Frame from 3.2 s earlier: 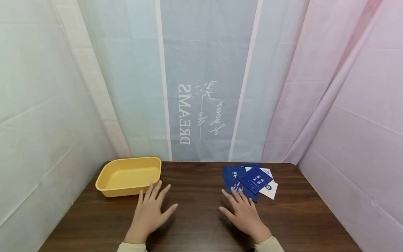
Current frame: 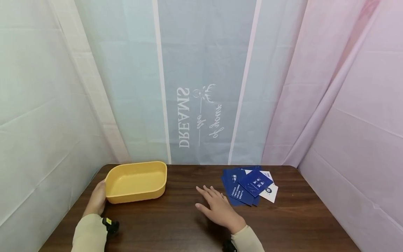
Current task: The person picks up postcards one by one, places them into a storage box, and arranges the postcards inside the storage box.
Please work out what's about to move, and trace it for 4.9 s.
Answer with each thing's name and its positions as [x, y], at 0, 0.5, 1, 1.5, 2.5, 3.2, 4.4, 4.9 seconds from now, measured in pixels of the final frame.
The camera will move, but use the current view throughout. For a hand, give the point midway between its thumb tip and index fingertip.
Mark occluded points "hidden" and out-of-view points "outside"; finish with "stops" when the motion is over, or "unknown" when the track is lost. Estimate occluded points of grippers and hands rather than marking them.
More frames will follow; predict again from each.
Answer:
yellow plastic storage box: hidden hidden [158, 186] [169, 189] [189, 198] [193, 199] stops

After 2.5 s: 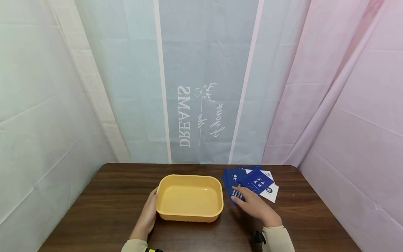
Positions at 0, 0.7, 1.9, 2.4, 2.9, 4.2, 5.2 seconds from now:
blue postcard with four characters: [257, 182] [257, 182] [256, 183] [255, 181] [255, 181] [254, 182] [249, 177]
right hand: [235, 195] [238, 197] [265, 195] [267, 187] [264, 184] [265, 185] [264, 178]

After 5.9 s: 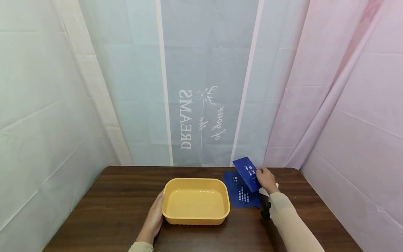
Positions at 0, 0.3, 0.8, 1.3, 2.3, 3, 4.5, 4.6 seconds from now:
blue postcard with four characters: [248, 174] [240, 170] [225, 170] [211, 173] [199, 192] [194, 200] [193, 204] [193, 204]
right hand: [262, 171] [252, 166] [237, 162] [220, 165] [204, 182] [198, 194] [198, 200] [198, 200]

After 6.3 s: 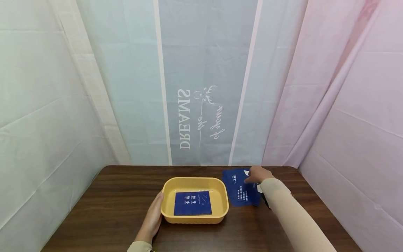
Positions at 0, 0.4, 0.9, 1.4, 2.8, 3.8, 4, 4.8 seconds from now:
blue postcard with four lines of small text: [242, 193] [242, 193] [242, 194] [243, 194] [241, 177] [214, 175] [206, 177] [191, 192]

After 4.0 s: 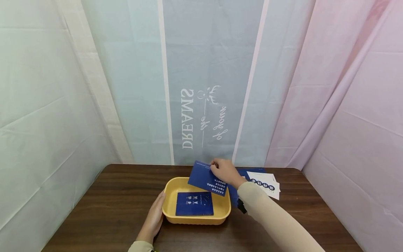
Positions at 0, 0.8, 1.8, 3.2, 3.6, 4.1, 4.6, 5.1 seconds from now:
blue postcard with four lines of small text: [208, 178] [192, 193] [190, 205] stops
right hand: [213, 168] [194, 184] [193, 200] [192, 204] [192, 203] [195, 198] [209, 183] [226, 179]

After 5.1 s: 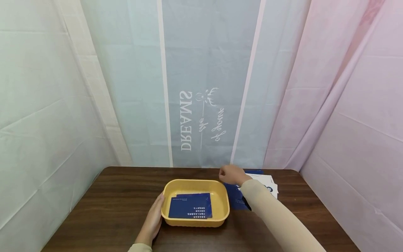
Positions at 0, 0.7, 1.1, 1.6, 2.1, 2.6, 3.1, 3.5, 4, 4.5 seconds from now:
blue postcard with two lines of large text: [234, 191] [234, 191] [240, 185] [242, 185] [242, 183] [240, 180] [241, 175] [237, 174] [221, 174] [201, 180]
right hand: [225, 180] [245, 188] [249, 187] [251, 185] [251, 183] [251, 178] [251, 170] [246, 166] [227, 165] [206, 171]

